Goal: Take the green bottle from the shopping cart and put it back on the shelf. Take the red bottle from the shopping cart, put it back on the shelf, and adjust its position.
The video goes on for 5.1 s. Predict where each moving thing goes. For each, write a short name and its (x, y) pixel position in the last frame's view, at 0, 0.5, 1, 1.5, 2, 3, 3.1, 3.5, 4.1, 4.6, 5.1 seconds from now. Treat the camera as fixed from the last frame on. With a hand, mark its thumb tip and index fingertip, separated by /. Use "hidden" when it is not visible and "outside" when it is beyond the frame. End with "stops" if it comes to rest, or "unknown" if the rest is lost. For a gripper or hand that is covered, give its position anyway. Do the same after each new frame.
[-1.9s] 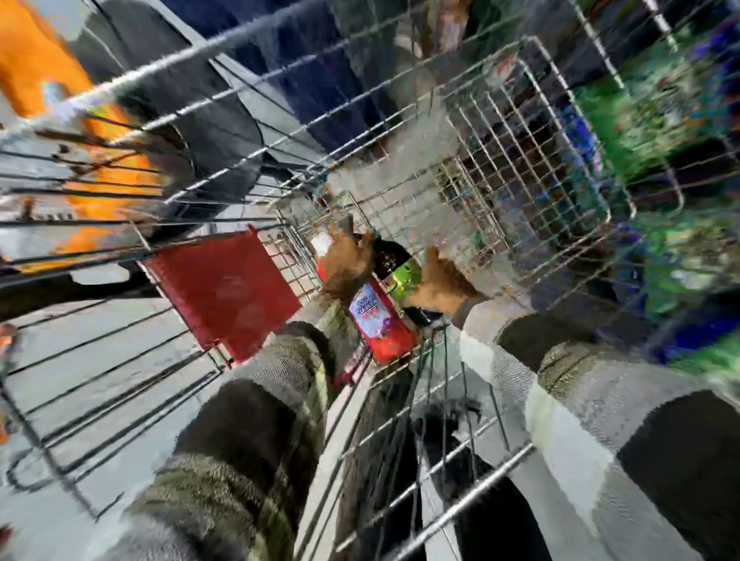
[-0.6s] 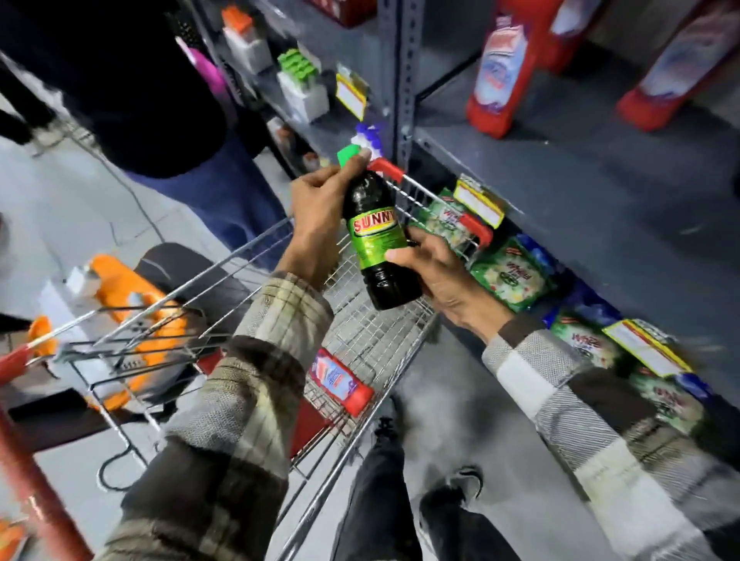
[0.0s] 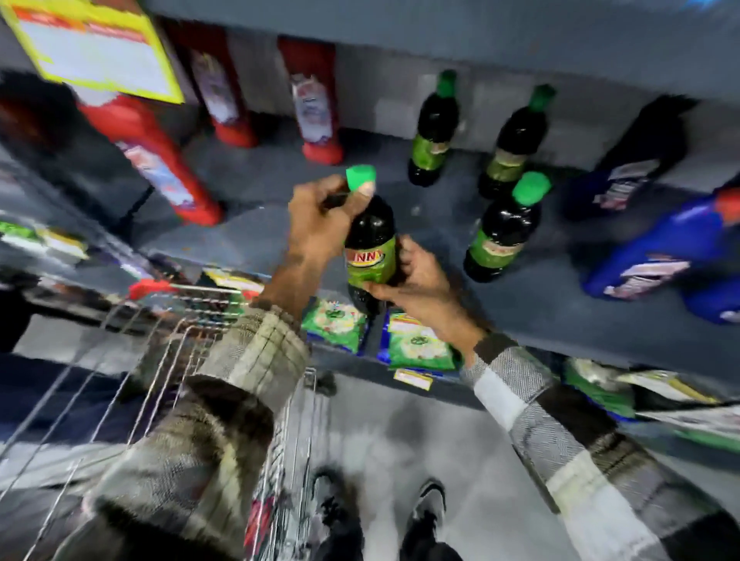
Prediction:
dark bottle with green cap and label: (369, 243) (422, 215) (418, 220) stops
red Harpic bottle with white cap: (259, 523) (259, 523) (259, 523) (259, 523) (241, 513) (82, 471) (61, 460) (125, 415) (262, 191) (284, 167) (289, 164)
left hand: (372, 182)/(368, 196) (430, 185)/(425, 169) (295, 246)/(280, 226) (110, 500)/(98, 500) (172, 505)/(179, 514) outside outside (5, 334)/(37, 367) (212, 129)/(233, 132) (245, 115)/(259, 109) (223, 160)/(197, 147)
right hand: (369, 296)/(377, 254) (404, 259)/(425, 215) (305, 331)/(310, 303) (167, 511)/(166, 463) (231, 539)/(242, 496) (77, 499)/(73, 502) (54, 495)/(48, 498) (136, 446)/(126, 432) (262, 227)/(288, 204) (289, 209)/(307, 176) (281, 229)/(301, 204)

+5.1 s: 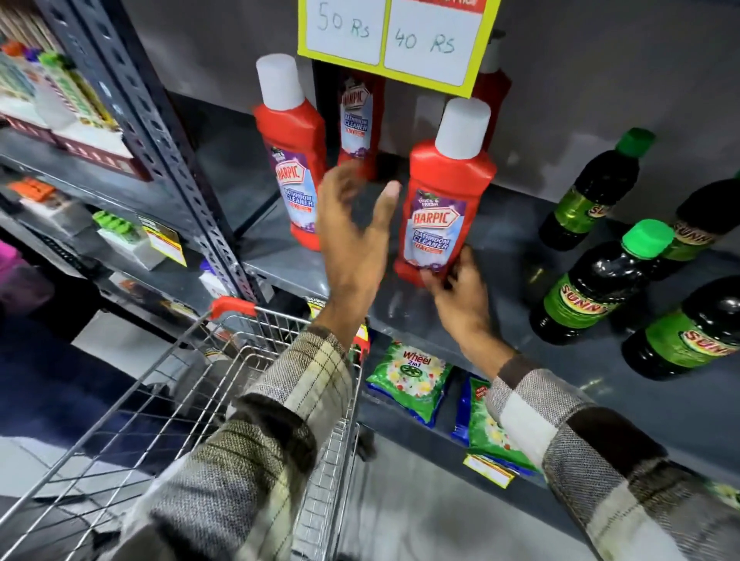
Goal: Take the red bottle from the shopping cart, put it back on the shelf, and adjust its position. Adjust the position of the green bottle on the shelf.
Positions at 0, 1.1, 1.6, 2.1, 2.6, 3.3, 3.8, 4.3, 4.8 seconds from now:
dark bottle with green cap and label: (594, 286) (594, 286) (594, 286) (594, 286) (594, 286) (579, 276) (584, 273) (583, 272) (594, 282)
red Harpic bottle with white cap: (442, 202) (438, 195) (439, 192) (437, 192) (427, 197) stops
red Harpic bottle with white cap: (293, 162) (292, 157) (291, 156) (290, 157) (351, 212) stops
dark bottle with green cap and label: (690, 329) (690, 329) (690, 329) (690, 329) (690, 329) (695, 314) (701, 311) (706, 313) (722, 318)
left hand: (394, 186)/(363, 169) (337, 235)/(279, 216) (339, 237)/(281, 219) (341, 236)/(280, 217) (528, 317)/(471, 263) (596, 333)/(550, 303) (607, 334)/(554, 303) (610, 334)/(547, 296) (716, 393)/(615, 324)
right hand: (416, 272)/(437, 248) (413, 276)/(437, 248) (416, 273)/(439, 250) (414, 271)/(442, 250) (545, 350)/(571, 328) (641, 357)/(698, 351) (643, 355)/(701, 342) (643, 357)/(701, 338) (732, 418)/outside

